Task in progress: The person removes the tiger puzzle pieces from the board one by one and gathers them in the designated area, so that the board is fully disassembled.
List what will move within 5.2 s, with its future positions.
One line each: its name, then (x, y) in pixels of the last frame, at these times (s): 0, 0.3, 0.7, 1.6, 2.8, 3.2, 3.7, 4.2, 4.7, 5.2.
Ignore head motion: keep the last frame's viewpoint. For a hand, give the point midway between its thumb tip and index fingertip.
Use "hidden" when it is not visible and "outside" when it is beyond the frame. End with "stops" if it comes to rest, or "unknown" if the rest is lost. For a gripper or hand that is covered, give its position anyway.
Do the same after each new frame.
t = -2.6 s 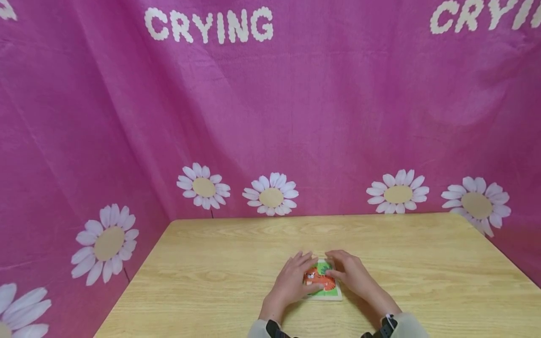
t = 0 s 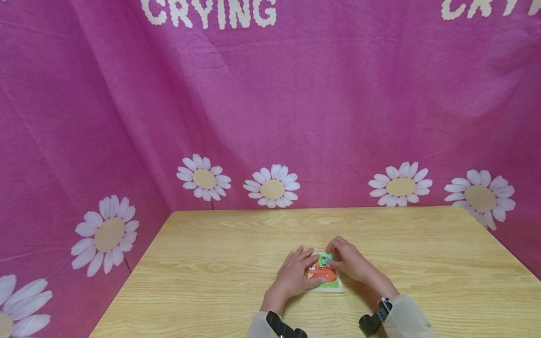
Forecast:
green puzzle piece with dark leaf: (326, 260) (327, 260) (326, 260) (330, 259) (346, 257) stops
right hand: (327, 254) (330, 252) (330, 252) (334, 249) (350, 250) (355, 250) (356, 250) (355, 251) (354, 252) (349, 251)

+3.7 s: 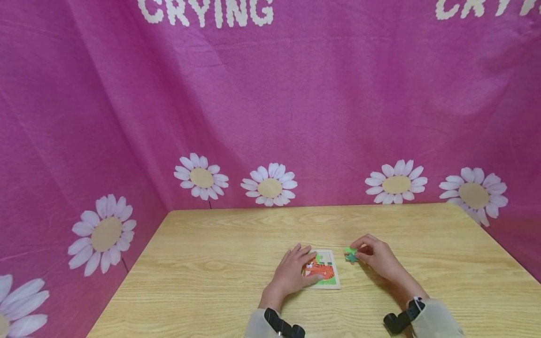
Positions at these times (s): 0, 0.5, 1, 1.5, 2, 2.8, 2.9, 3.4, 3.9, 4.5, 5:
right hand: (353, 248) (352, 248) (351, 249) (346, 249) (335, 254) (325, 260) stops

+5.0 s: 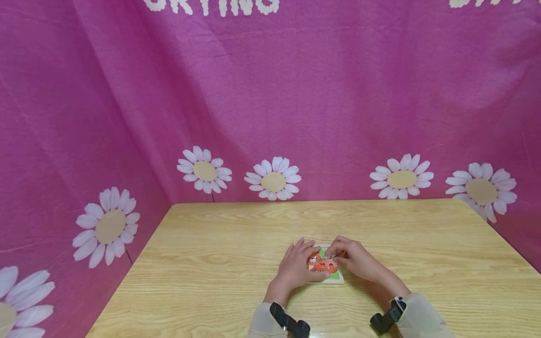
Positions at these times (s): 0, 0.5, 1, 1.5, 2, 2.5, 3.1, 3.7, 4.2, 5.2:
orange tiger body puzzle piece: (330, 262) (331, 262) (333, 260) (341, 257) (353, 255) (363, 253) (371, 251) stops
right hand: (332, 253) (330, 253) (335, 249) (342, 248) (353, 245) (362, 243) (370, 242) stops

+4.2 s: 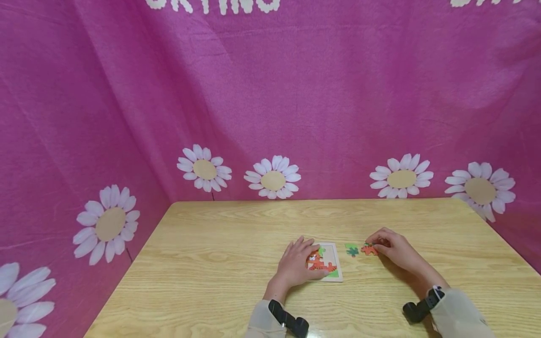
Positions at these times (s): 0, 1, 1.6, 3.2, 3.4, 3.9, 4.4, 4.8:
right hand: (368, 241) (368, 240) (351, 247) (331, 263) (331, 262) (333, 260) (334, 258) (338, 256)

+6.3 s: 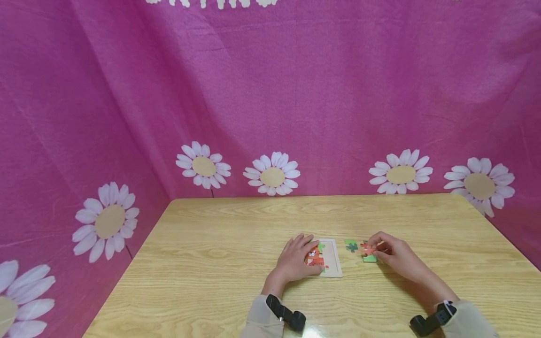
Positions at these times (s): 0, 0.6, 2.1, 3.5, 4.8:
orange and green corner puzzle piece: (369, 254) (381, 253) (391, 247) stops
right hand: (369, 245) (381, 243) (389, 240) (380, 236) (345, 240)

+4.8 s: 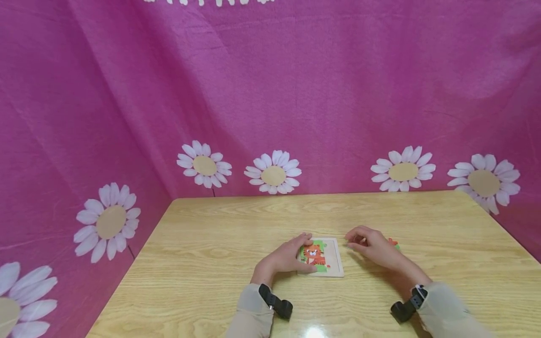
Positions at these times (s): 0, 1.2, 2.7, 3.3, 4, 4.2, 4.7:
green puzzle piece with tiger ear: (319, 245) (317, 245) (314, 246) (321, 244) (331, 246) (335, 247) (345, 250)
right hand: (346, 239) (321, 240) (320, 237) (328, 237) (338, 238) (341, 239) (351, 243)

